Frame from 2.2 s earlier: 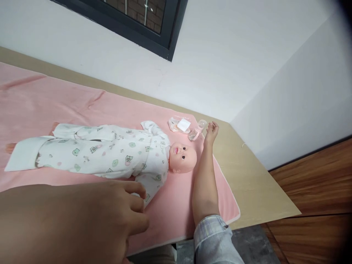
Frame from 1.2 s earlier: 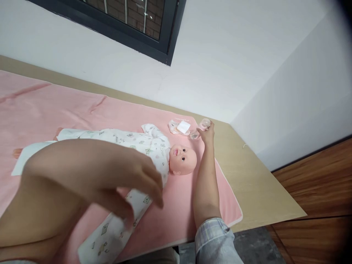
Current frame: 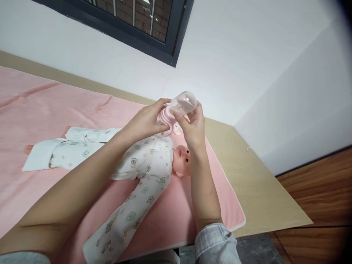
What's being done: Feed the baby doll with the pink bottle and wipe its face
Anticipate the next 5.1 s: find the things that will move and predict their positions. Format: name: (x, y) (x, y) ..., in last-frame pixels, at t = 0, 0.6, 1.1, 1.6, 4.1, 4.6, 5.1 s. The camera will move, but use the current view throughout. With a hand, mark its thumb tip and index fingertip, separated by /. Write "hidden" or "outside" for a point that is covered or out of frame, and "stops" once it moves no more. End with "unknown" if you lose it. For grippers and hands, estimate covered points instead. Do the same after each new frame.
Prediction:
pink baby bottle: (167, 117) (130, 117) stops
clear bottle cap: (184, 103) (203, 135) (196, 140) hidden (198, 138) stops
baby doll in white pajamas: (132, 156) (132, 156) (132, 156) (132, 156) hidden (123, 157) hidden
left hand: (168, 126)/(174, 104) (130, 121)/(131, 110) (128, 123)/(127, 116) (129, 114)/(116, 92) (201, 128)/(197, 133) (122, 107)/(117, 91) (132, 124)/(132, 116)
right hand: (177, 110)/(186, 95) (199, 136)/(205, 133) (192, 140)/(202, 137) unknown

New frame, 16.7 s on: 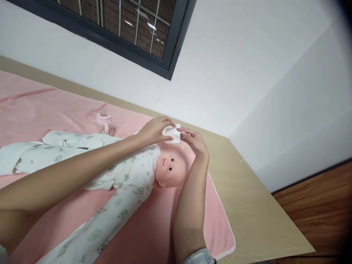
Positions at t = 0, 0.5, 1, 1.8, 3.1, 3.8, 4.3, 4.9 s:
white face wipe: (172, 134) (167, 135) (155, 143) (155, 159) (159, 156) (159, 155) (160, 154) (161, 157)
left hand: (174, 138)/(175, 128) (166, 137)/(165, 137) (161, 139)/(159, 138) (158, 161)/(161, 164) (161, 154)/(164, 156) (162, 154)/(164, 155) (165, 153)/(166, 154) (165, 158)/(166, 159)
right hand: (182, 133)/(178, 130) (172, 137)/(170, 128) (173, 134)/(168, 133) (175, 144)/(169, 142) stops

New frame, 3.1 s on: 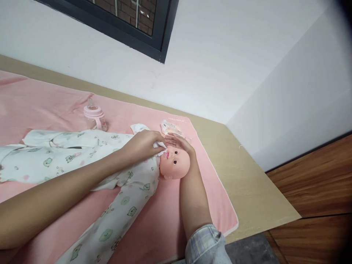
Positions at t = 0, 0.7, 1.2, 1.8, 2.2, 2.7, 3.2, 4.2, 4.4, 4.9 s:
left hand: (163, 148)/(166, 149) (164, 147)/(167, 148) (168, 146)/(169, 147) (169, 151)/(169, 152) (168, 154)/(170, 155) (171, 150)/(166, 148) (171, 154)/(164, 151) (164, 154)/(158, 153) (163, 155)/(154, 152) (164, 157)/(157, 156)

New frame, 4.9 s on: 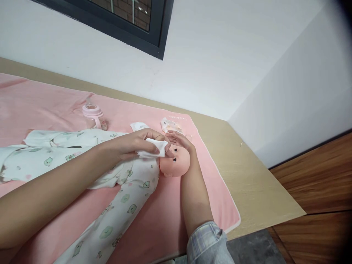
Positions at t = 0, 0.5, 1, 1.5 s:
left hand: (161, 154)/(155, 154) (163, 156)/(158, 153) (163, 154)/(168, 147) (161, 152)/(165, 151)

